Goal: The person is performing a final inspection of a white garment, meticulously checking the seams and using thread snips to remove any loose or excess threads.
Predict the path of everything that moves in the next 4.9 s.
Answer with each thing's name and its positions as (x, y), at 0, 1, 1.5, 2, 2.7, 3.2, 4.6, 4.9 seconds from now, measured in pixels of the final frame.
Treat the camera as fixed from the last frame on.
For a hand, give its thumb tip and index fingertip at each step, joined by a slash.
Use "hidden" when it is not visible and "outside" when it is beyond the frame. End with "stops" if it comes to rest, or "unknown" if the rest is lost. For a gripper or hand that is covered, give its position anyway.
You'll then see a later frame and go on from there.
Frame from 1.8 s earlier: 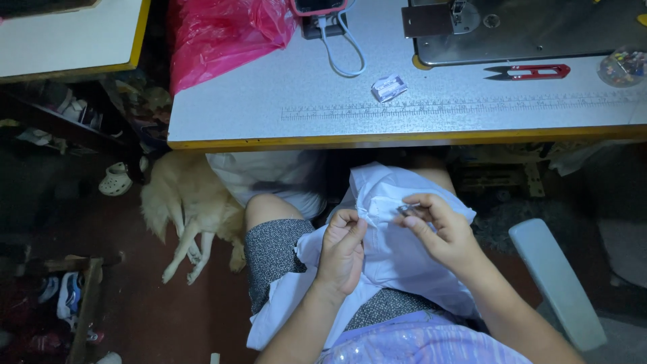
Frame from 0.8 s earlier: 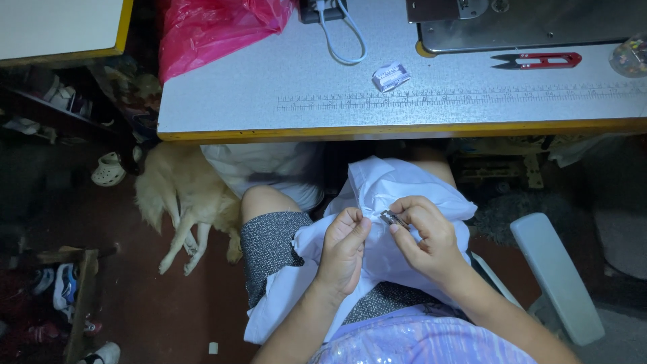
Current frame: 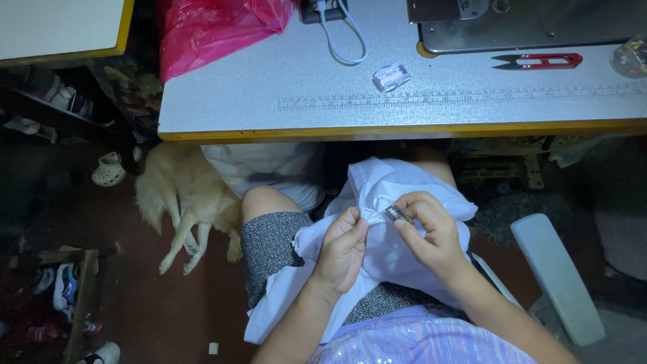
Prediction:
metal razor blade: (395, 214) (435, 150) (451, 90) stops
red thread snips: (539, 62) (539, 62) (540, 58) (574, 65) (408, 245) (409, 245) (404, 246) (401, 245)
left hand: (368, 217)/(365, 223) (368, 217)/(358, 218) (363, 218)/(348, 229) (365, 227)/(353, 231) (369, 229)/(355, 230) (372, 233)/(356, 233) (377, 232)/(366, 219) (380, 236)/(370, 216)
right hand: (397, 216)/(404, 228) (439, 152)/(438, 158) (506, 70)/(501, 56) (592, 69)/(581, 68) (406, 226)/(398, 254) (407, 227)/(396, 254) (396, 229)/(391, 251) (392, 229)/(392, 251)

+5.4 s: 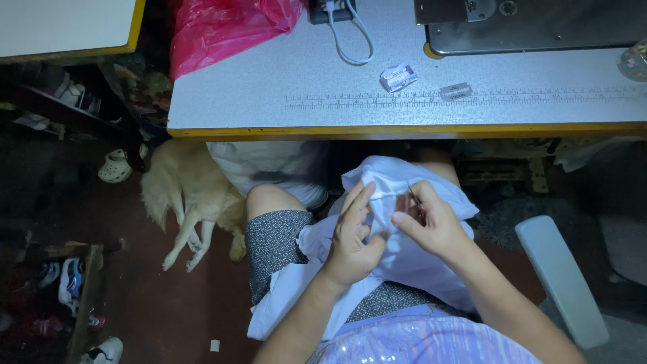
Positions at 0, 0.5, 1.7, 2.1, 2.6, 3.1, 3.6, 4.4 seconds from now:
red thread snips: (417, 205) (424, 204) (429, 240) (410, 258) (410, 256) (412, 254) (421, 203) (419, 195)
left hand: (380, 234)/(370, 187) (381, 225)/(382, 230) (378, 225)/(373, 234) (375, 223)/(373, 229) (377, 226)/(378, 230) (380, 225)/(380, 231) (382, 219)/(378, 227) (388, 228)/(371, 199)
right hand: (392, 215)/(406, 207) (391, 214)/(413, 211) (425, 225)/(415, 237) (404, 234)/(393, 255) (403, 231)/(394, 254) (398, 228)/(404, 251) (400, 210)/(409, 202) (408, 197)/(410, 192)

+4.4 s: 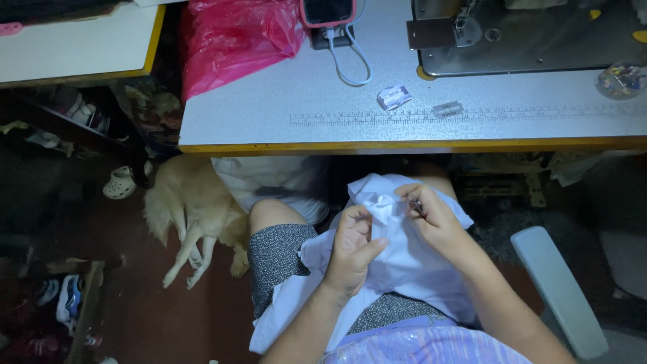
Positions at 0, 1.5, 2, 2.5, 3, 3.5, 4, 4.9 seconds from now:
metal razor blade: (447, 108) (458, 144) (448, 199) (439, 197) (417, 205) (413, 209) stops
red thread snips: (418, 207) (509, 80) stops
left hand: (388, 239)/(372, 211) (400, 257)/(406, 235) (381, 262)/(389, 245) (385, 217)/(385, 225) (385, 216)/(383, 224) (390, 218)/(379, 223) (394, 221)/(383, 226) (396, 225)/(385, 227)
right hand: (407, 210)/(409, 205) (473, 137)/(469, 137) (442, 199)/(443, 204) (434, 202)/(436, 206) (411, 214)/(412, 217) (409, 215)/(414, 220) (409, 215)/(418, 225) (407, 216)/(414, 225)

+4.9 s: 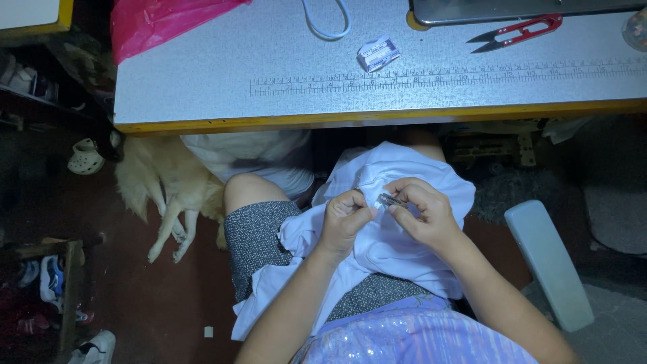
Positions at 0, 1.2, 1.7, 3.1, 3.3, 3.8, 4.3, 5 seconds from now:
metal razor blade: (392, 201) (391, 203) (389, 206) (409, 192) (407, 195) (399, 210) stops
left hand: (378, 209)/(367, 213) (374, 214)/(363, 215) (370, 213)/(360, 216) (387, 200)/(378, 203) (383, 210)/(373, 208) (386, 215)/(374, 211) (385, 216)/(375, 213) (386, 217)/(379, 213)
right hand: (390, 203)/(398, 212) (392, 204)/(398, 214) (391, 205)/(397, 215) (402, 197)/(406, 202) (402, 199)/(406, 207) (398, 213)/(406, 222) (400, 220)/(409, 232) (396, 214)/(408, 230)

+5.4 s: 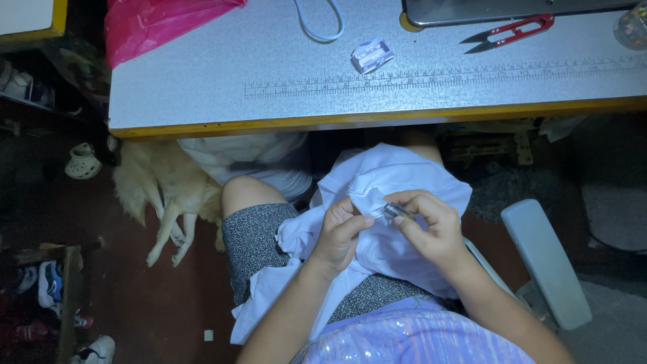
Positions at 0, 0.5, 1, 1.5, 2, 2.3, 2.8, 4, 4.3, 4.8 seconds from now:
left hand: (378, 216)/(375, 210) (373, 203)/(367, 201) (372, 206)/(366, 202) (374, 207)/(372, 202) (372, 207)/(371, 202) (373, 205)/(369, 201) (375, 212)/(369, 208) (374, 212)/(371, 210) (360, 209)/(354, 216) (370, 207)/(356, 196)
right hand: (396, 214)/(406, 224) (397, 214)/(403, 222) (392, 211)/(397, 219) (392, 208)/(396, 218) (394, 210)/(399, 219) (399, 209)/(404, 219) (393, 211)/(399, 223) (394, 213)/(401, 223) (395, 207)/(404, 217) (387, 208)/(396, 216)

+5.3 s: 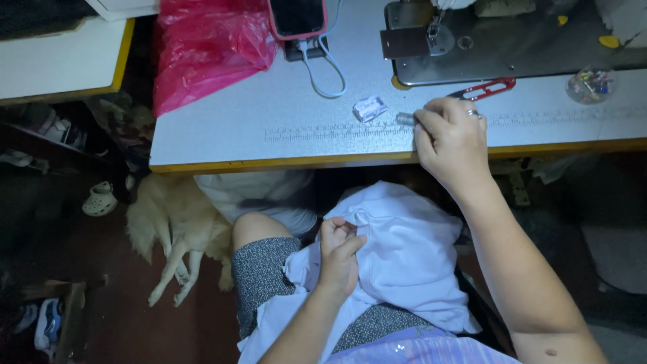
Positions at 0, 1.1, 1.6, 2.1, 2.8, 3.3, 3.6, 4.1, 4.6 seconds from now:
white garment: (384, 258) (366, 265) (368, 267) (370, 269) (379, 272) (374, 262) stops
red thread snips: (482, 91) (392, 265) (394, 266) (393, 264) (395, 269) (389, 229) (388, 224) (403, 222) (404, 268)
left hand: (366, 236)/(341, 222) (363, 240)/(361, 235) (365, 244)/(359, 227) (367, 249)/(365, 229) (365, 250)/(366, 233) (355, 243)/(361, 232) (353, 242)/(358, 230) (354, 243)/(352, 222) (361, 246)/(358, 224)
right hand: (420, 126)/(418, 118) (389, 247)/(376, 266) (391, 247)/(377, 269) (389, 247)/(377, 271) (385, 252)/(381, 268) (371, 239)/(377, 222) (372, 238)/(377, 224) (391, 228)/(394, 222) (403, 252)/(386, 268)

